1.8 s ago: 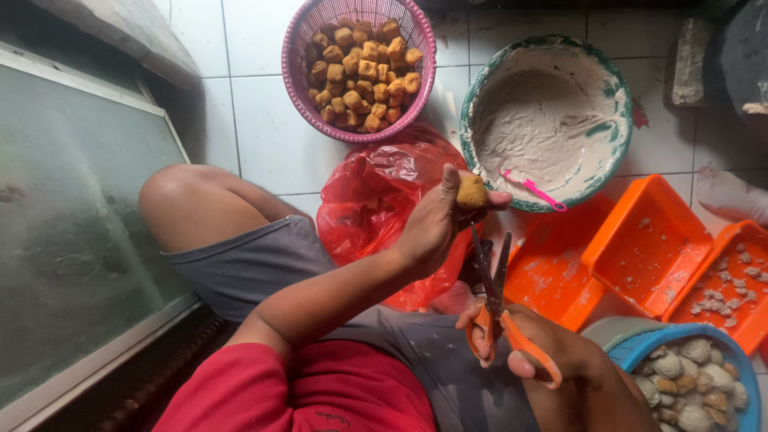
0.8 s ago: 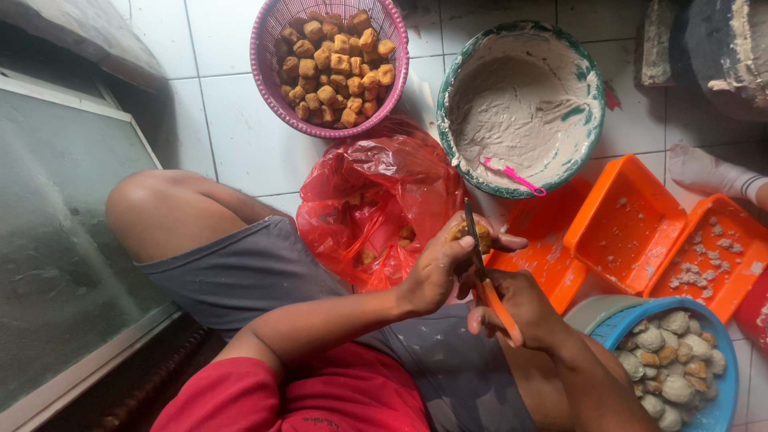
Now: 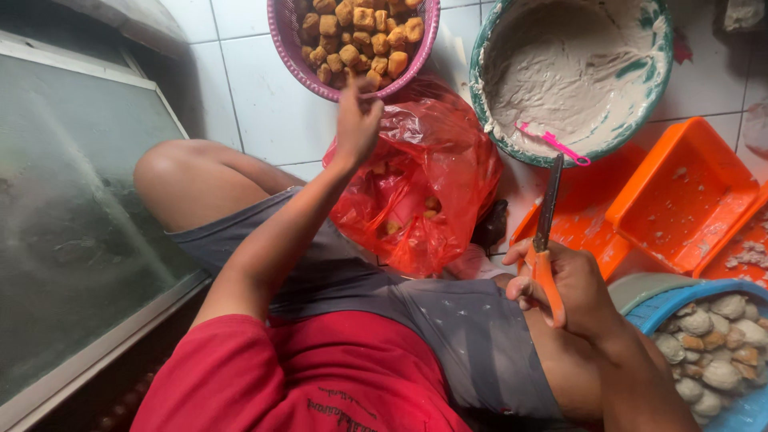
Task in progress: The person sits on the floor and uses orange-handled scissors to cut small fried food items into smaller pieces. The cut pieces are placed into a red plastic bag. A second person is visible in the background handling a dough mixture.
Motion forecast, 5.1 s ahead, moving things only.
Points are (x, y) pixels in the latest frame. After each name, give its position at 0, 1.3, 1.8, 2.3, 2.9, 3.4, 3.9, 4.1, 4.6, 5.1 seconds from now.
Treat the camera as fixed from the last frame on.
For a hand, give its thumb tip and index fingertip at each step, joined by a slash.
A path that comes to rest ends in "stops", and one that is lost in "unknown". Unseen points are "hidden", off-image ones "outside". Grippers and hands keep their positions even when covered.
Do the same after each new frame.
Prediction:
orange-handled scissors: (540, 248) (532, 246) (530, 241) (532, 236) (546, 261) (521, 275) (510, 261) (512, 255) (510, 235) (528, 228)
fried tofu cube: hidden hidden hidden (491, 251) (503, 153) (519, 189) (517, 208) (515, 208) (509, 183) hidden
fried tofu cube: hidden hidden hidden (474, 244) (465, 158) (477, 187) (479, 210) (483, 218) (478, 180) (497, 220)
fried tofu cube: hidden hidden hidden hidden (472, 203) hidden hidden hidden hidden (503, 251)
left hand: (376, 110)/(365, 93) (416, 138)/(418, 128) (414, 168)/(414, 159) (476, 261)/(477, 240) (488, 149)/(497, 162) (505, 193)/(505, 195) (508, 217)/(516, 211) (511, 228)/(521, 212) (475, 184)/(482, 196) (495, 179)/(526, 179)
right hand: (515, 280)/(510, 262) (499, 277)/(506, 266) (503, 272)/(502, 257) (498, 263)/(512, 246) (547, 318)/(507, 278) (553, 350)/(489, 301) (486, 296)/(489, 277) (485, 284)/(489, 269) (499, 278)/(490, 266) (498, 263)/(497, 258)

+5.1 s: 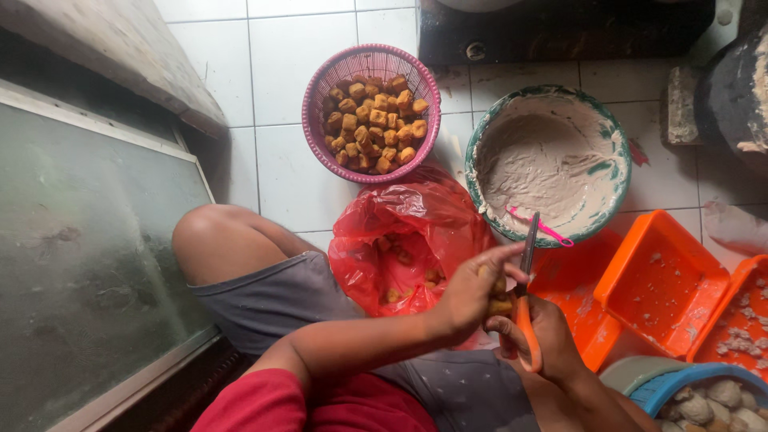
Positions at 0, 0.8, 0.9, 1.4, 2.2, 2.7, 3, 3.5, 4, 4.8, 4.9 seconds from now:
orange-handled scissors: (522, 289) (539, 306) (534, 323) (522, 325) (512, 314) (508, 304) (508, 309) (539, 298) (514, 326) (504, 321) (507, 313)
fried tofu cube: (492, 278) (502, 220) (501, 214) (500, 222) (516, 264) (504, 250) (423, 151) hidden hidden hidden hidden
fried tofu cube: (499, 307) (483, 264) (481, 258) (470, 230) (491, 271) (468, 259) (425, 184) (512, 299) (485, 217) (500, 269) (495, 266)
left hand: (488, 241)/(516, 243) (492, 226)/(501, 221) (490, 220)/(501, 211) (490, 226)/(504, 213) (513, 278)/(521, 257) (483, 258)/(491, 240) (425, 164)/(440, 165) (508, 292)/(522, 284) (470, 216)/(480, 211) (494, 279)/(495, 268) (494, 281)/(499, 263)
right hand: (496, 322)/(496, 318) (537, 350)/(500, 322) (555, 381)/(494, 343) (565, 392)/(489, 356) (489, 351)/(494, 328) (493, 340)/(492, 328) (488, 334)/(495, 323) (508, 316)/(512, 301) (551, 383)/(482, 351) (484, 360)/(497, 338) (485, 345)/(496, 325)

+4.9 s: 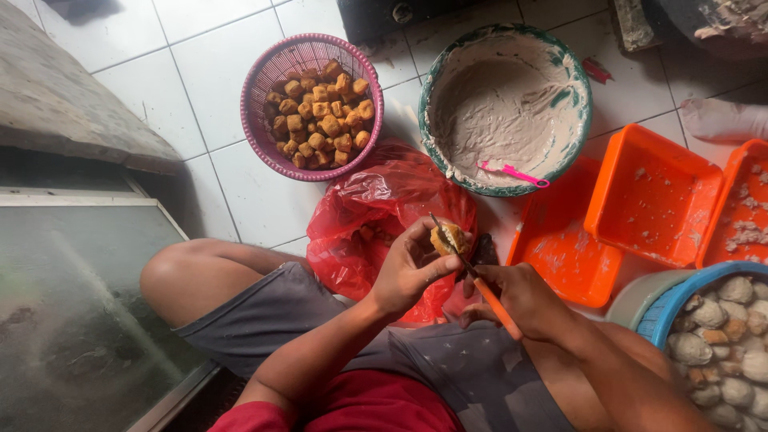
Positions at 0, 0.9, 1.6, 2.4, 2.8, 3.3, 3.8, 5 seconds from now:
orange-handled scissors: (476, 280) (484, 270) (476, 285) (517, 232) (511, 191) (497, 206) (486, 231) (478, 256)
fried tofu cube: hidden hidden hidden hidden (404, 236) (472, 238) (435, 191) (438, 203)
fried tofu cube: hidden hidden hidden hidden hidden (448, 236) (409, 203) (412, 221)
left hand: (449, 254)/(451, 234) (334, 158)/(325, 155) (379, 238)/(377, 218) (380, 240)/(370, 231) (427, 245)/(411, 242) (478, 258)/(476, 223) (433, 193)/(440, 190) (436, 218)/(446, 203)
right hand: (462, 317)/(469, 295) (467, 308)/(475, 294) (476, 325)/(486, 297) (509, 270)/(515, 235) (506, 232)/(506, 199) (486, 248)/(492, 208) (490, 267)/(470, 237) (474, 311)/(465, 279)

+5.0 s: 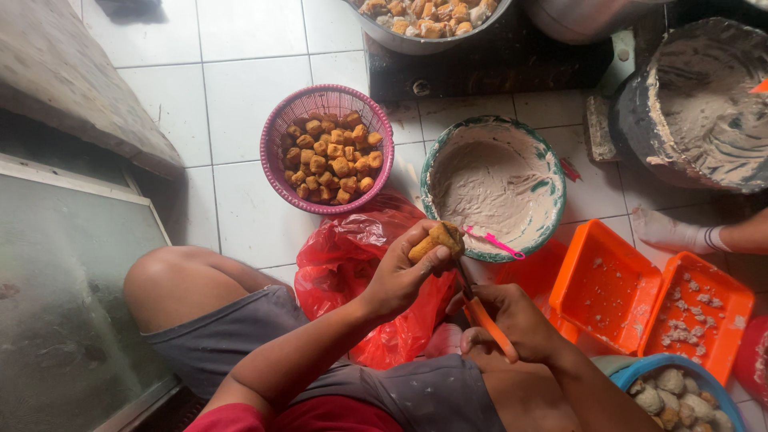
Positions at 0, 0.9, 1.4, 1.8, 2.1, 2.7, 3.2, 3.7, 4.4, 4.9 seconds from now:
orange-handled scissors: (469, 295) (489, 268) (499, 264) (479, 280) (457, 311) (462, 301) (470, 281) (449, 298) (447, 301) (451, 310)
fried tofu cube: (446, 238) (417, 216) hidden hidden hidden hidden hidden hidden hidden hidden
fried tofu cube: (421, 250) (401, 232) (474, 271) (430, 221) (420, 211) (440, 244) (382, 201) hidden hidden hidden
fried tofu cube: hidden hidden (449, 277) (406, 236) (398, 228) (415, 258) (409, 237) (404, 218) (415, 257) (348, 201)
left hand: (444, 250)/(452, 239) (407, 218)/(417, 214) (465, 281)/(478, 257) (427, 235)/(436, 231) (412, 221)/(425, 215) (433, 253)/(437, 254) (374, 213)/(389, 206) (396, 226)/(394, 194) (419, 265)/(413, 223) (344, 198)/(346, 195)
right hand: (461, 345)/(454, 316) (472, 298)/(468, 281) (474, 287)/(477, 282) (467, 315)/(459, 296) (477, 358)/(439, 340) (463, 356)/(452, 332) (457, 314)/(457, 304) (468, 346)/(437, 331) (446, 353)/(449, 332) (445, 361)/(452, 334)

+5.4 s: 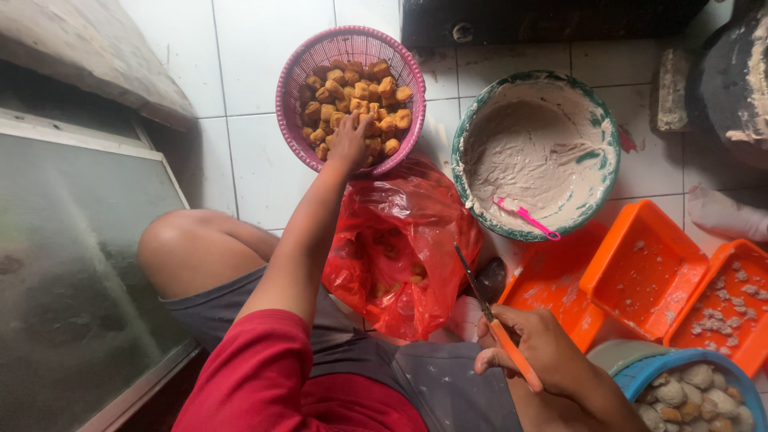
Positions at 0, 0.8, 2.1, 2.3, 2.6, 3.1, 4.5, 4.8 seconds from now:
orange-handled scissors: (491, 318) (488, 336) (510, 390) (495, 371) (492, 346) (501, 346) (486, 323) (502, 302)
fried tofu cube: hidden hidden hidden hidden hidden hidden (459, 274) (450, 256)
left hand: (368, 142)/(370, 116) (391, 157)/(385, 145) (400, 260)/(401, 260) (392, 260)/(394, 241) (382, 267)/(389, 256) (401, 284)/(399, 275) (459, 293)/(475, 272) (452, 264)/(460, 256)
right hand: (476, 364)/(484, 340) (474, 385)/(493, 352) outside/(525, 404) (480, 420)/(490, 375) (473, 390)/(481, 351) (484, 395)/(494, 356) (474, 381)/(475, 348) (485, 346)/(482, 324)

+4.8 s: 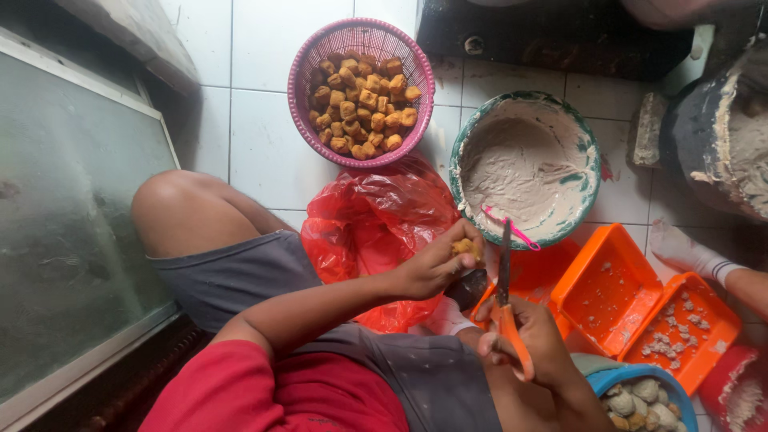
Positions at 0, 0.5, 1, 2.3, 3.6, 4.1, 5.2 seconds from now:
orange-handled scissors: (503, 300) (503, 315) (485, 318) (501, 316) (508, 320) (516, 310) (505, 308)
fried tofu cube: (464, 248) (388, 146) hidden hidden hidden hidden hidden
left hand: (468, 256)/(472, 250) (386, 145)/(393, 144) (417, 212)/(422, 207) (382, 158)/(382, 151) (377, 245)/(377, 245) (381, 243)/(386, 247) (365, 109)/(366, 92)
right hand: (482, 340)/(480, 320) (481, 351)/(482, 334) (466, 368)/(478, 345) (479, 360)/(484, 338) (488, 355)/(498, 344) (490, 344)/(495, 325) (480, 332)/(490, 322)

